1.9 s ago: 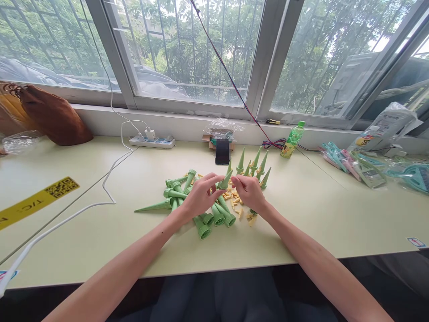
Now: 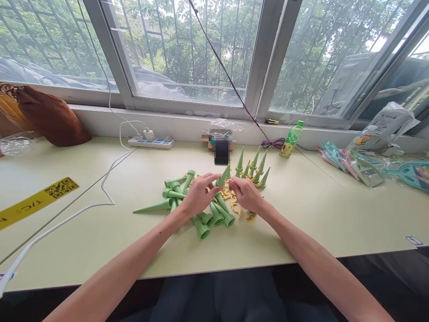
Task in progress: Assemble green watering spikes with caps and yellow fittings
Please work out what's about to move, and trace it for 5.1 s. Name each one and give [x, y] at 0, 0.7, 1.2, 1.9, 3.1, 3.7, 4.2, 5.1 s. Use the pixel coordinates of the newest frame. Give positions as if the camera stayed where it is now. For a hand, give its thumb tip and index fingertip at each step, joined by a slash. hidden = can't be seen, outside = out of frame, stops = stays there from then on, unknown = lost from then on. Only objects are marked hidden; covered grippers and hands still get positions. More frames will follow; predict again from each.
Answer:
left hand: [222, 187]/[225, 179] [223, 185]/[222, 180] [224, 190]/[228, 183] [224, 187]/[220, 183] [218, 177]/[216, 188] [220, 176]/[218, 171] [224, 181]/[221, 173] [232, 202]/[224, 168]
right hand: [230, 181]/[233, 192] [228, 181]/[228, 182] [232, 179]/[239, 192] [229, 180]/[225, 178] [233, 176]/[233, 186] [233, 176]/[230, 180] stops

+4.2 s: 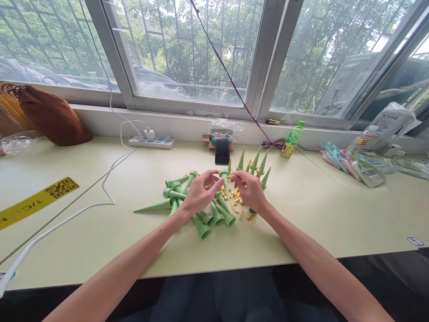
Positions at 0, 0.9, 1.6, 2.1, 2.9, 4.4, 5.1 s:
left hand: [225, 181]/[222, 173] [233, 201]/[225, 168] [236, 203]/[226, 169] [235, 206]/[229, 168] [233, 200]/[224, 168] [233, 202]/[225, 169] [236, 207]/[228, 169]
right hand: [234, 176]/[230, 180] [235, 175]/[231, 179] [234, 175]/[230, 177] [235, 174]/[236, 177] [232, 177]/[232, 175] [233, 177]/[230, 177] [236, 175]/[237, 186]

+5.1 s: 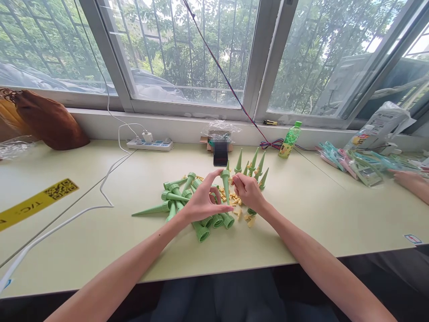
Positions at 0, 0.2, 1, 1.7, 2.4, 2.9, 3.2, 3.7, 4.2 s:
left hand: [234, 208]/[226, 170] [235, 210]/[228, 170] [232, 203]/[223, 167] [231, 204]/[224, 171] [234, 209]/[228, 169] [233, 205]/[225, 171] [230, 199]/[224, 172] [235, 210]/[228, 169] [233, 206]/[227, 167]

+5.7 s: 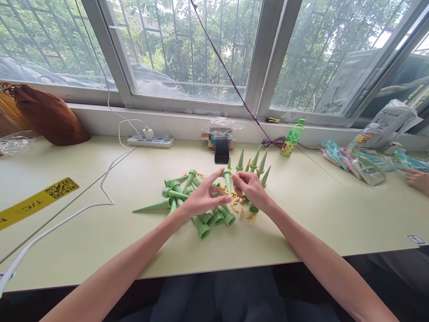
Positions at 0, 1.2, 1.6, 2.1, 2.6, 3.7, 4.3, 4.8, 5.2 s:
left hand: [232, 198]/[226, 167] [230, 191]/[226, 170] [231, 199]/[225, 169] [233, 201]/[226, 168] [232, 191]/[226, 171] [216, 172]/[234, 182] [214, 177]/[236, 182] [214, 180]/[237, 184] [215, 181]/[238, 183]
right hand: [232, 176]/[240, 187] [229, 179]/[239, 189] [232, 176]/[243, 186] [231, 176]/[240, 187] [230, 176]/[240, 187] [230, 184]/[238, 189] [230, 187]/[238, 196] [229, 187]/[240, 196] [228, 187]/[243, 195]

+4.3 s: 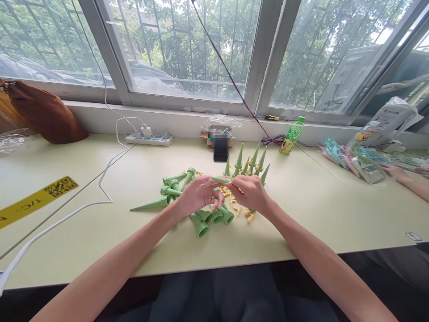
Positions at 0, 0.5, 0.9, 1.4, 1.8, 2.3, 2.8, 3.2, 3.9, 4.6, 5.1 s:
green watering spike: [223, 181] [222, 181] [222, 181] [228, 171] [227, 173] [227, 175] [228, 174] [219, 174] [218, 177] [218, 180] [219, 181]
left hand: [212, 176]/[234, 180] [212, 178]/[235, 183] [213, 179]/[236, 182] [221, 177]/[227, 168] [229, 189]/[226, 173] [229, 190]/[228, 178] [229, 190]/[227, 178] [229, 187]/[227, 180] [223, 188]/[218, 178] [220, 190]/[217, 188] [220, 191]/[217, 189]
right hand: [228, 185]/[237, 194] [227, 185]/[239, 194] [226, 185]/[241, 193] [231, 177]/[240, 186] [228, 178]/[241, 187] [223, 188]/[239, 194] [224, 185]/[239, 193] [232, 174]/[242, 187] [233, 188]/[230, 192] [233, 192]/[231, 193] [232, 185]/[233, 186]

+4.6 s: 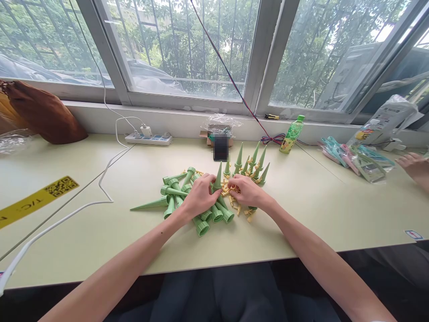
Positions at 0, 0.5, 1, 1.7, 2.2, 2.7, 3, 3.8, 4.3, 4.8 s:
small yellow fitting: hidden hidden [231, 183] [228, 176] [230, 174] [229, 174] [227, 175] [223, 179] stops
left hand: [220, 189]/[217, 188] [220, 190]/[217, 188] [219, 190]/[216, 189] [220, 188]/[216, 183] [220, 186]/[213, 168] [221, 186]/[211, 163] [221, 186]/[214, 164] [222, 187]/[216, 163] stops
right hand: [233, 191]/[230, 192] [232, 184]/[233, 185] [230, 184]/[234, 183] [230, 179]/[229, 180] [230, 175]/[230, 176] [229, 176]/[229, 179] [228, 177]/[228, 179] [225, 182]/[225, 181] [225, 181]/[225, 182] [225, 179]/[229, 188]

